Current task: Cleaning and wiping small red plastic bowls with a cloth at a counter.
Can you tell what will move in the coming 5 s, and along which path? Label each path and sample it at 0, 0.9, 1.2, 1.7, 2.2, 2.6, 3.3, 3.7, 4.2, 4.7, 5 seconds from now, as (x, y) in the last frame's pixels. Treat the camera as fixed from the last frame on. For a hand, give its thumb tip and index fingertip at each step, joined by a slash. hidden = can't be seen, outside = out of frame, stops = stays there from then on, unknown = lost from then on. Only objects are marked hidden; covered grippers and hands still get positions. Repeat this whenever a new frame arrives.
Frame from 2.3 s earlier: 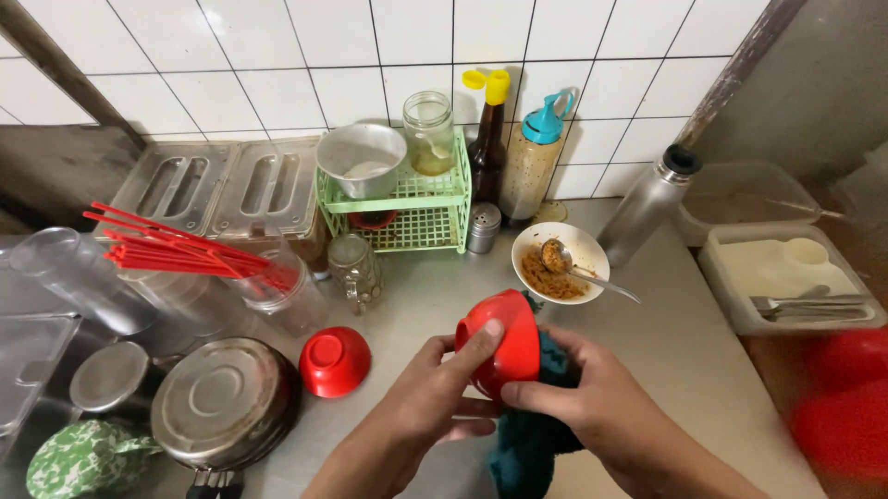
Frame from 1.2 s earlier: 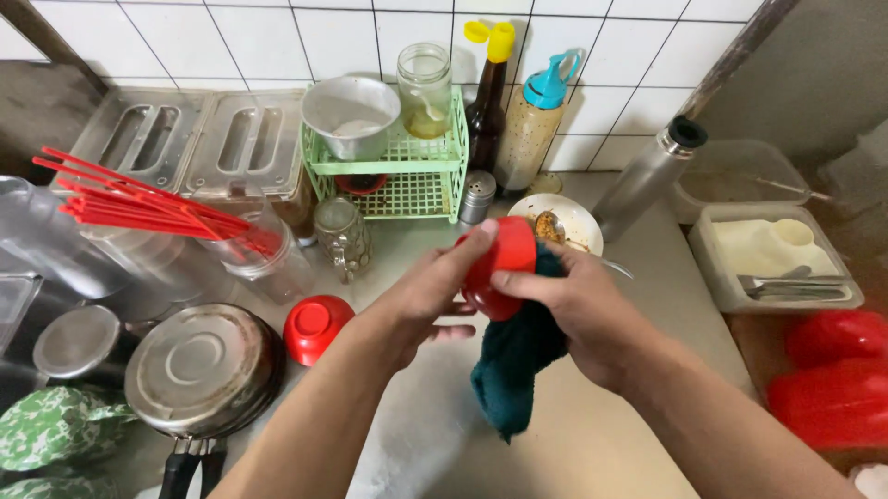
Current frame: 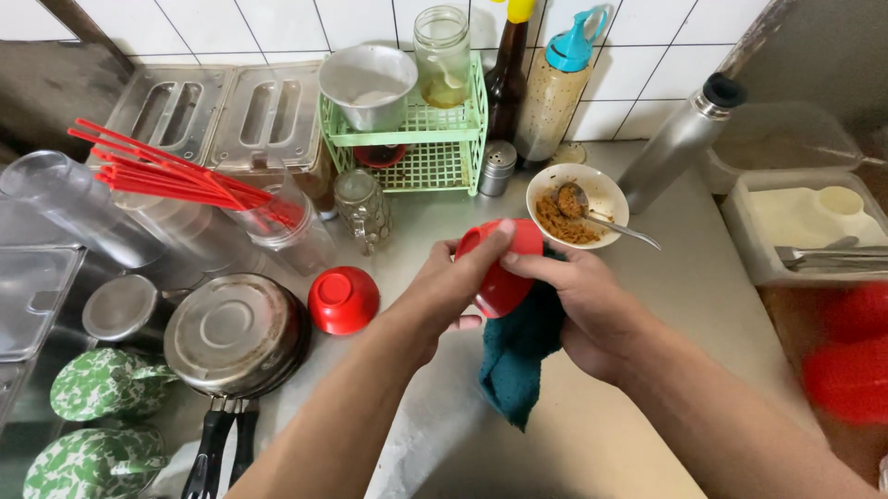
small red plastic bowl: (499, 266) (506, 289) (490, 277) (481, 257) (500, 258) (482, 283) (483, 293) (494, 312) (514, 314) (550, 310) (576, 296)
teal cloth: (519, 349) (522, 367) (509, 361) (502, 342) (522, 349) (518, 356) (506, 364) (515, 381) (520, 387) (562, 386) (613, 370)
left hand: (504, 226)/(472, 250) (502, 271)/(500, 226) (497, 244)/(491, 258) (476, 204)/(492, 237) (488, 219)/(498, 244) (470, 228)/(482, 236) (480, 254)/(482, 268) (498, 288)/(492, 251) (505, 316)/(510, 261) (558, 328)/(526, 257) (577, 285)/(521, 281)
right hand: (520, 246)/(502, 249) (519, 244)/(500, 261) (495, 279)/(485, 271) (484, 247)/(475, 242) (509, 239)/(495, 247) (487, 241)/(480, 260) (491, 258)/(475, 267) (513, 265)/(491, 279) (532, 262)/(500, 286) (570, 265)/(537, 285) (604, 295)/(571, 283)

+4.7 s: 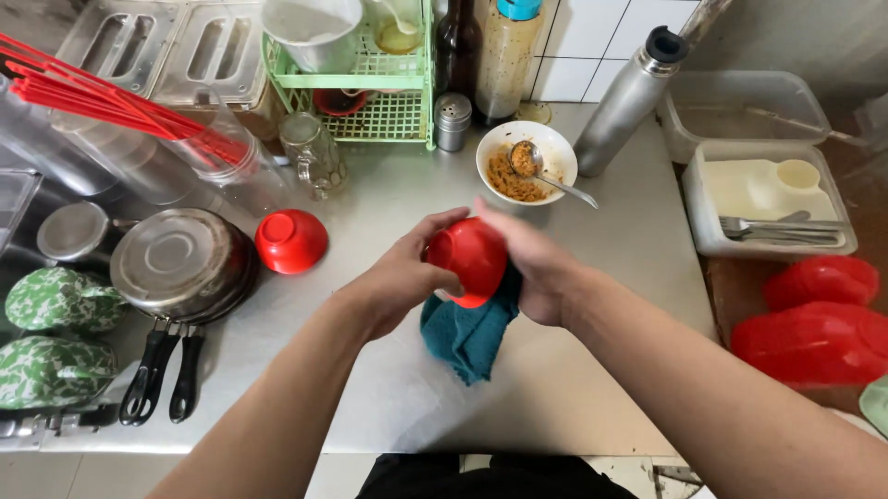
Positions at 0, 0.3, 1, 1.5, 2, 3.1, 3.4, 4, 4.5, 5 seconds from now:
small red plastic bowl: (468, 261) (494, 249) (565, 268) (555, 270) (551, 296) (535, 270) (517, 278) (519, 285) (496, 288) (482, 264)
teal cloth: (469, 330) (515, 317) (590, 333) (605, 288) (625, 276) (594, 270) (557, 286) (561, 295) (544, 303) (524, 301)
left hand: (470, 276)/(458, 210) (494, 237)/(456, 236) (531, 236)/(522, 233) (542, 234)/(555, 240) (510, 248)/(587, 281) (495, 231)/(528, 235) (481, 236)/(518, 243) (484, 236)/(523, 245) (467, 241)/(510, 249) (453, 222)/(497, 233)
right hand: (484, 216)/(457, 236) (510, 246)/(487, 235) (590, 221)/(547, 246) (613, 222)/(587, 238) (631, 334)/(600, 310) (616, 273)/(577, 225) (588, 273)/(552, 225) (589, 288)/(548, 236) (574, 303)/(534, 247) (563, 300)/(519, 238)

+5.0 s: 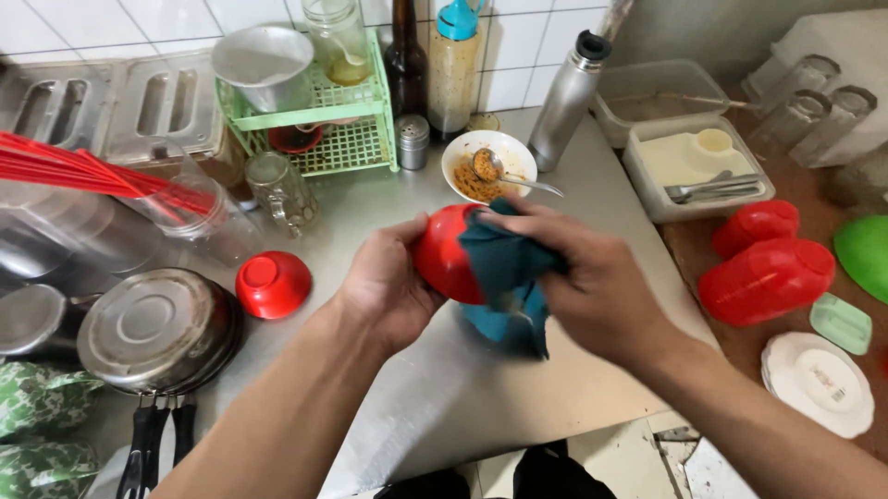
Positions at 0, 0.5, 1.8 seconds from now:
teal cloth: (506, 274) (488, 253) (506, 254)
right hand: (542, 267)/(490, 215) (530, 254)/(480, 195) (529, 247)/(493, 204)

